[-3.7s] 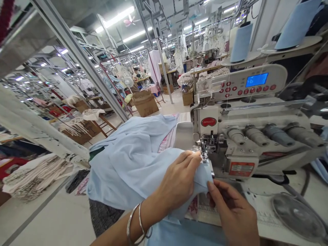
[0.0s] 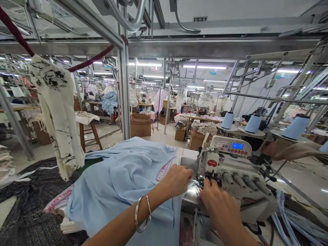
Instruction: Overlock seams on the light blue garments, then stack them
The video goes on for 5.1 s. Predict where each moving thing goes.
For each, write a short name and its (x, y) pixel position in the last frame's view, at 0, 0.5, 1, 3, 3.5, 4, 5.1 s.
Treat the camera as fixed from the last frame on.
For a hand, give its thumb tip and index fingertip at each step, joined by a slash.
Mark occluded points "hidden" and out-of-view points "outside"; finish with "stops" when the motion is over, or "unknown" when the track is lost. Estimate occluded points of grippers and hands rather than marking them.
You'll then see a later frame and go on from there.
light blue garment panel: (126, 186) (128, 188) (158, 194) (154, 196) stops
light blue fabric panel: hidden hidden outside outside (178, 233) (167, 209) (172, 207)
red and black thread snips: (201, 184) (233, 209) outside stops
left hand: (189, 181)/(189, 182) (187, 173)/(188, 176) (205, 162)/(202, 164) outside (192, 211)/(191, 202) (180, 175)/(181, 174) (201, 214)/(210, 219)

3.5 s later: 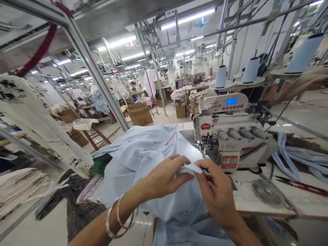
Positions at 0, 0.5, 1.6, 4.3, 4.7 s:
light blue garment panel: (179, 147) (179, 147) (179, 147) (167, 155) (168, 156)
light blue fabric panel: (172, 195) (167, 178) (169, 175) hidden hidden
left hand: (187, 174)/(186, 167) (177, 147)/(178, 145) (198, 174)/(207, 175) (203, 167)/(206, 161) (205, 177)/(209, 174)
right hand: (197, 174)/(192, 170) (207, 189)/(204, 187) (208, 184)/(205, 182) unknown

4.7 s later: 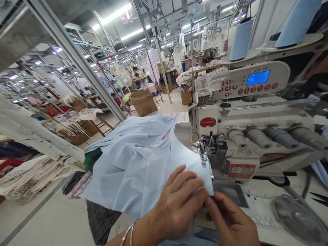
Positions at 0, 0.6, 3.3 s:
light blue garment panel: (141, 174) (135, 177) (122, 186)
left hand: (200, 201)/(208, 195) (200, 199)/(210, 193) (167, 146)/(171, 143)
right hand: (205, 199)/(204, 197) (208, 194)/(206, 207) (234, 183)/(223, 167)

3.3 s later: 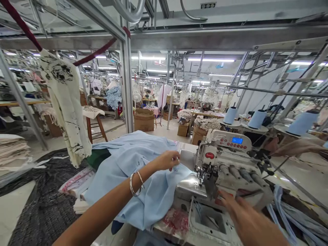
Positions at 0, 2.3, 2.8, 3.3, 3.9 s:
light blue garment panel: (138, 184) (139, 184) (173, 217) hidden hidden
left hand: (177, 164)/(180, 162) (172, 159)/(174, 153) unknown

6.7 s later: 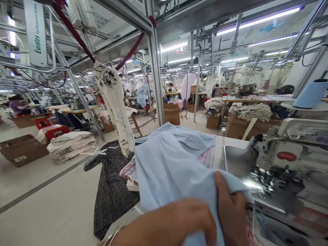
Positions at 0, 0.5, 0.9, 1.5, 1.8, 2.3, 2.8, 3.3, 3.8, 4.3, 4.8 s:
light blue garment panel: (179, 174) (207, 196) (196, 185) (190, 181) stops
light blue fabric panel: outside outside outside outside outside outside outside outside (203, 184) (186, 210) (185, 210)
left hand: outside (258, 183)/(246, 187) (247, 175)/(244, 176) outside outside outside outside (274, 220)/(263, 210) (183, 106)/(180, 111) (194, 195)/(206, 193) (240, 220)/(258, 234)
right hand: (214, 171)/(213, 182) (248, 223)/(252, 215) (268, 227)/(261, 221) outside outside outside outside unknown

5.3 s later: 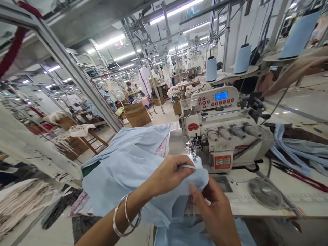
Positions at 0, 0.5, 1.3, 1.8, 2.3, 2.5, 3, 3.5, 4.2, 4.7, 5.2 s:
light blue fabric panel: (161, 198) (169, 191) (165, 191) (164, 191) (149, 176) hidden hidden hidden hidden hidden hidden
left hand: (195, 170)/(194, 176) (193, 158)/(193, 161) (182, 165)/(180, 167) (183, 164)/(178, 166) (187, 171)/(189, 164) (193, 173)/(195, 161) (190, 169)/(196, 160) (196, 180)/(200, 179) (190, 182)/(196, 174) (188, 169)/(194, 160) (183, 151)/(188, 153)
right hand: (193, 184)/(193, 180) (198, 178)/(198, 184) (189, 189)/(190, 203) (188, 189)/(191, 203) (189, 185)/(189, 190) (196, 183)/(195, 187) (196, 183)/(195, 181) (196, 188)/(195, 187) (198, 180)/(198, 187) (196, 169)/(207, 187) unknown

